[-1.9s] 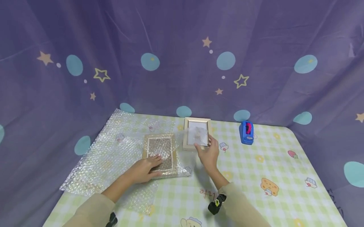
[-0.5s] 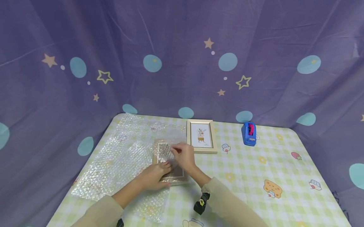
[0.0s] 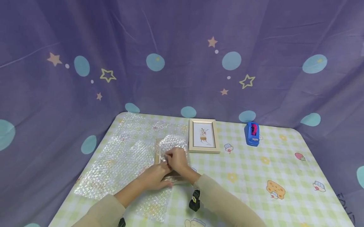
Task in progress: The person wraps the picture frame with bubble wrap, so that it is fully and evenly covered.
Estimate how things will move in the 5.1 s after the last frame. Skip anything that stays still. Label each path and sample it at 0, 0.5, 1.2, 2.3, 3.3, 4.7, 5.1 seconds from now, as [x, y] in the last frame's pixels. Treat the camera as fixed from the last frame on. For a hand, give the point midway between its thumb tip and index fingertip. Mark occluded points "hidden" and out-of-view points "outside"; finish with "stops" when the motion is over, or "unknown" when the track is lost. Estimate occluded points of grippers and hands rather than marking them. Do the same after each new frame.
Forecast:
left hand: [170, 176] [165, 165] [160, 153] [162, 154] [164, 154] [161, 154] [160, 155]
right hand: [161, 155] [165, 156] [167, 159] [177, 167] [179, 172] [172, 169] [172, 170]

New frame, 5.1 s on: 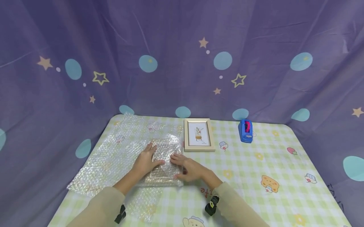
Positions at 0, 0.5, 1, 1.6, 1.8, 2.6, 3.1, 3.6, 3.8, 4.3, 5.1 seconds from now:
clear bubble wrap sheet: [156, 160] [156, 160] [156, 160] [156, 160] [156, 160] [150, 161] [145, 161] [146, 161] [147, 160] [157, 159] [164, 158]
left hand: [156, 154] [154, 152] [154, 149] [153, 151] [153, 151] [123, 149] [105, 163] [106, 164] [105, 157] [127, 149] [160, 157]

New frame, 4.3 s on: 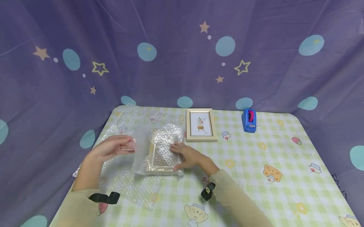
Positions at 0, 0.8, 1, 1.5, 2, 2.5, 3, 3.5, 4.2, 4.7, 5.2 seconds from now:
clear bubble wrap sheet: [158, 150] [165, 149] [165, 149] [166, 149] [165, 149] [166, 149] [166, 149] [166, 149] [166, 150] [167, 148] [168, 145]
left hand: [128, 140] [161, 148] [165, 150] [167, 153] [169, 155] [171, 157] [171, 158] [167, 151] [166, 156] unknown

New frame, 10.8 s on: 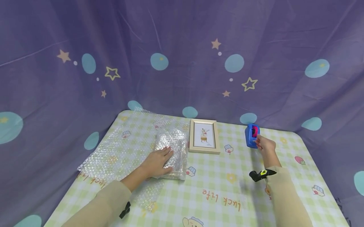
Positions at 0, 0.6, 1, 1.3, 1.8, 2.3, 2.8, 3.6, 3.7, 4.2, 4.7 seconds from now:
strip of clear tape: hidden [255, 140] [255, 142] [255, 144] [255, 148] stops
right hand: [252, 136] [257, 139] [260, 147] [258, 144] [251, 155] [250, 156] [253, 152] [253, 149] [253, 149] [252, 150] [250, 151]

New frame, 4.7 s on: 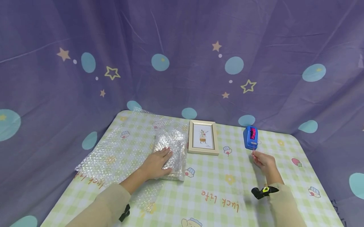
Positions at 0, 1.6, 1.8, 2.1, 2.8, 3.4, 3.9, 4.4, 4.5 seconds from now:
strip of clear tape: [253, 149] [251, 149] [253, 150] [251, 150] [251, 151] [249, 148] [227, 140] [199, 137] [196, 137]
right hand: [248, 153] [247, 153] [249, 154] [250, 155] [251, 158] [244, 152] [225, 143] [198, 141] [193, 141]

